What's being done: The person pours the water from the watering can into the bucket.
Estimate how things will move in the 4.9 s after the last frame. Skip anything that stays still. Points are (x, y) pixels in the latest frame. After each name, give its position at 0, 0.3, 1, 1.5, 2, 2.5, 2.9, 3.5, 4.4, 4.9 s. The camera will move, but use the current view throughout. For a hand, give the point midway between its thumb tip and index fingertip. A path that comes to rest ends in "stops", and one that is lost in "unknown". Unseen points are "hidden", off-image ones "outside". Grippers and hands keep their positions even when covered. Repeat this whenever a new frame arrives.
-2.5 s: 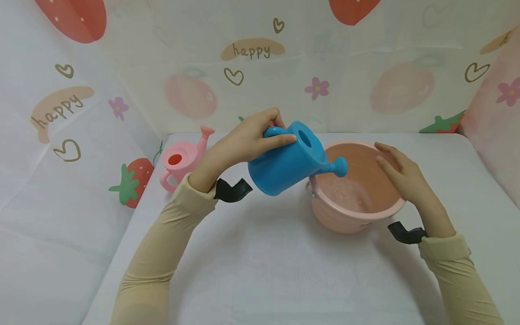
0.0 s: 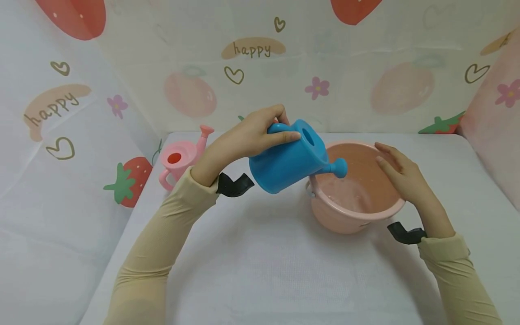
left hand: (286, 135) (286, 136) (285, 135) (286, 136) (286, 135) (287, 135) (288, 134) (292, 132) (297, 131) (296, 130)

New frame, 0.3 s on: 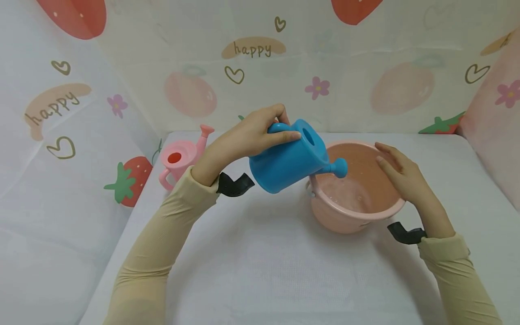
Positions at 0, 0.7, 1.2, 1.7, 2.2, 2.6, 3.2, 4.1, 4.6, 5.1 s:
left hand: (286, 135) (286, 135) (286, 136) (287, 135) (287, 135) (288, 134) (292, 132) (297, 131) stops

